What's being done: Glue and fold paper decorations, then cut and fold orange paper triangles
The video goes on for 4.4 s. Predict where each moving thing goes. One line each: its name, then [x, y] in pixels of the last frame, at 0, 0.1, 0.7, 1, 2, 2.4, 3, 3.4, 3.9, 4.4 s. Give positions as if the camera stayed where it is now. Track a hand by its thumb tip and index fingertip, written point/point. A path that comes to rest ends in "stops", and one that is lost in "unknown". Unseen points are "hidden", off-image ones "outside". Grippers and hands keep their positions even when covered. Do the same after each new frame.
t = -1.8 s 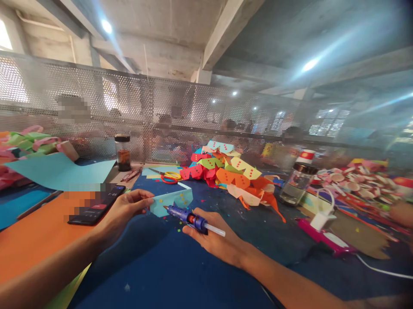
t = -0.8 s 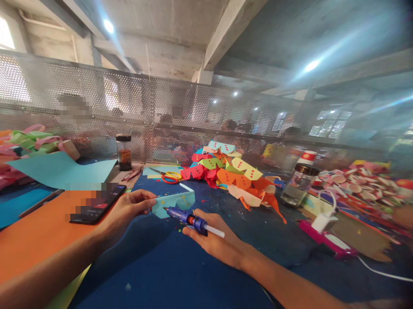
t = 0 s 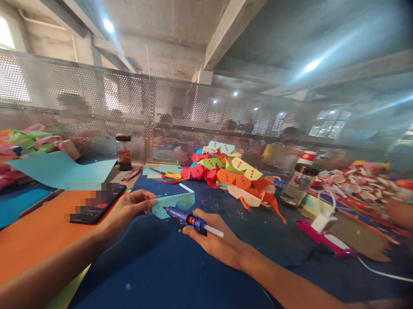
light blue paper glasses cutout with yellow dots: [173, 202] [173, 202] [173, 202] [173, 202] [169, 198] [164, 192] stops
blue hot glue gun: [188, 220] [188, 220] [188, 220] [188, 220] [191, 216] [192, 215] [195, 215] [198, 212] [204, 209] [204, 212]
left hand: [158, 201]/[156, 201] [158, 201]/[155, 201] [158, 201]/[156, 200] [158, 201]/[155, 201] [155, 198]/[152, 197] [150, 192]/[146, 192] stops
right hand: [184, 229]/[198, 231] [184, 230]/[198, 231] [184, 230]/[199, 230] [185, 230]/[199, 230] [186, 225]/[199, 229] [187, 225]/[199, 228] [189, 228]/[199, 229] [194, 227]/[201, 231] [198, 223]/[200, 224] [204, 225]/[210, 227]

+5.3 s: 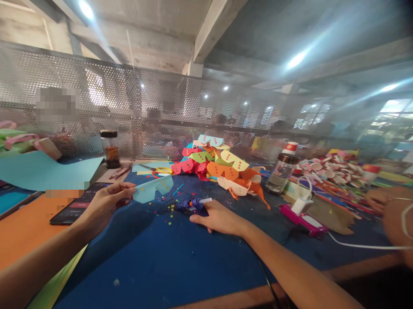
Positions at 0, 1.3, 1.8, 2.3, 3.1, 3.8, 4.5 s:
light blue paper glasses cutout with yellow dots: [153, 188] [154, 189] [157, 192] [159, 192] [160, 196] stops
blue hot glue gun: [191, 206] [193, 200] [190, 197] [179, 201] [177, 212] [176, 212] [175, 214]
left hand: [137, 189]/[135, 188] [139, 190]/[136, 190] [142, 193]/[139, 192] [144, 194]/[141, 193] stops
right hand: [191, 219]/[194, 218] [189, 217]/[191, 218] [183, 217]/[191, 220] [172, 216]/[175, 217] [173, 223]/[184, 220] stops

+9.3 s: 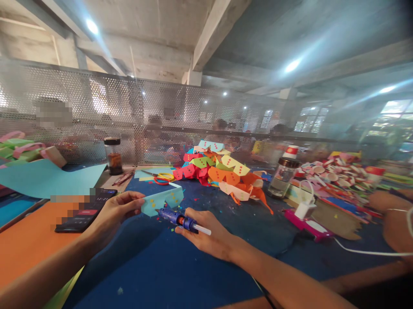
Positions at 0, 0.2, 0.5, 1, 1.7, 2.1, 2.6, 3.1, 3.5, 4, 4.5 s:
light blue paper glasses cutout with yellow dots: [162, 200] [162, 200] [162, 200] [162, 200] [162, 199] [161, 198] [153, 190] stops
blue hot glue gun: [179, 220] [179, 220] [178, 220] [178, 220] [179, 220] [184, 212] [201, 195] [194, 206] [193, 208] [192, 207] [196, 204]
left hand: [146, 200]/[144, 200] [146, 199]/[144, 199] [145, 200]/[144, 200] [146, 199]/[144, 199] [145, 199]/[144, 199] [145, 198]/[144, 198] [137, 193]/[134, 193] stops
right hand: [178, 230]/[188, 227] [177, 231]/[189, 228] [178, 229]/[188, 228] [178, 231]/[188, 228] [177, 230]/[189, 228] [179, 222]/[191, 223] [196, 207]/[209, 218] [192, 219]/[201, 225] [191, 220]/[197, 223] [190, 220]/[197, 223] [192, 217]/[200, 224]

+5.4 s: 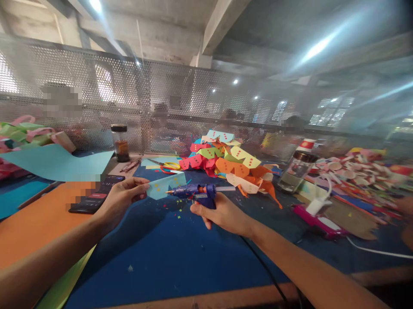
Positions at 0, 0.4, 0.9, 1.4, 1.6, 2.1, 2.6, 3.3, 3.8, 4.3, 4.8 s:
blue hot glue gun: [198, 191] [191, 200] [188, 206] [188, 206] [189, 208] [188, 211] [188, 210] [185, 214] stops
right hand: [189, 208]/[194, 212] [185, 211]/[192, 214] [184, 216]/[195, 215] [185, 216]/[196, 216] [186, 217]/[197, 217] [185, 219]/[196, 218] stops

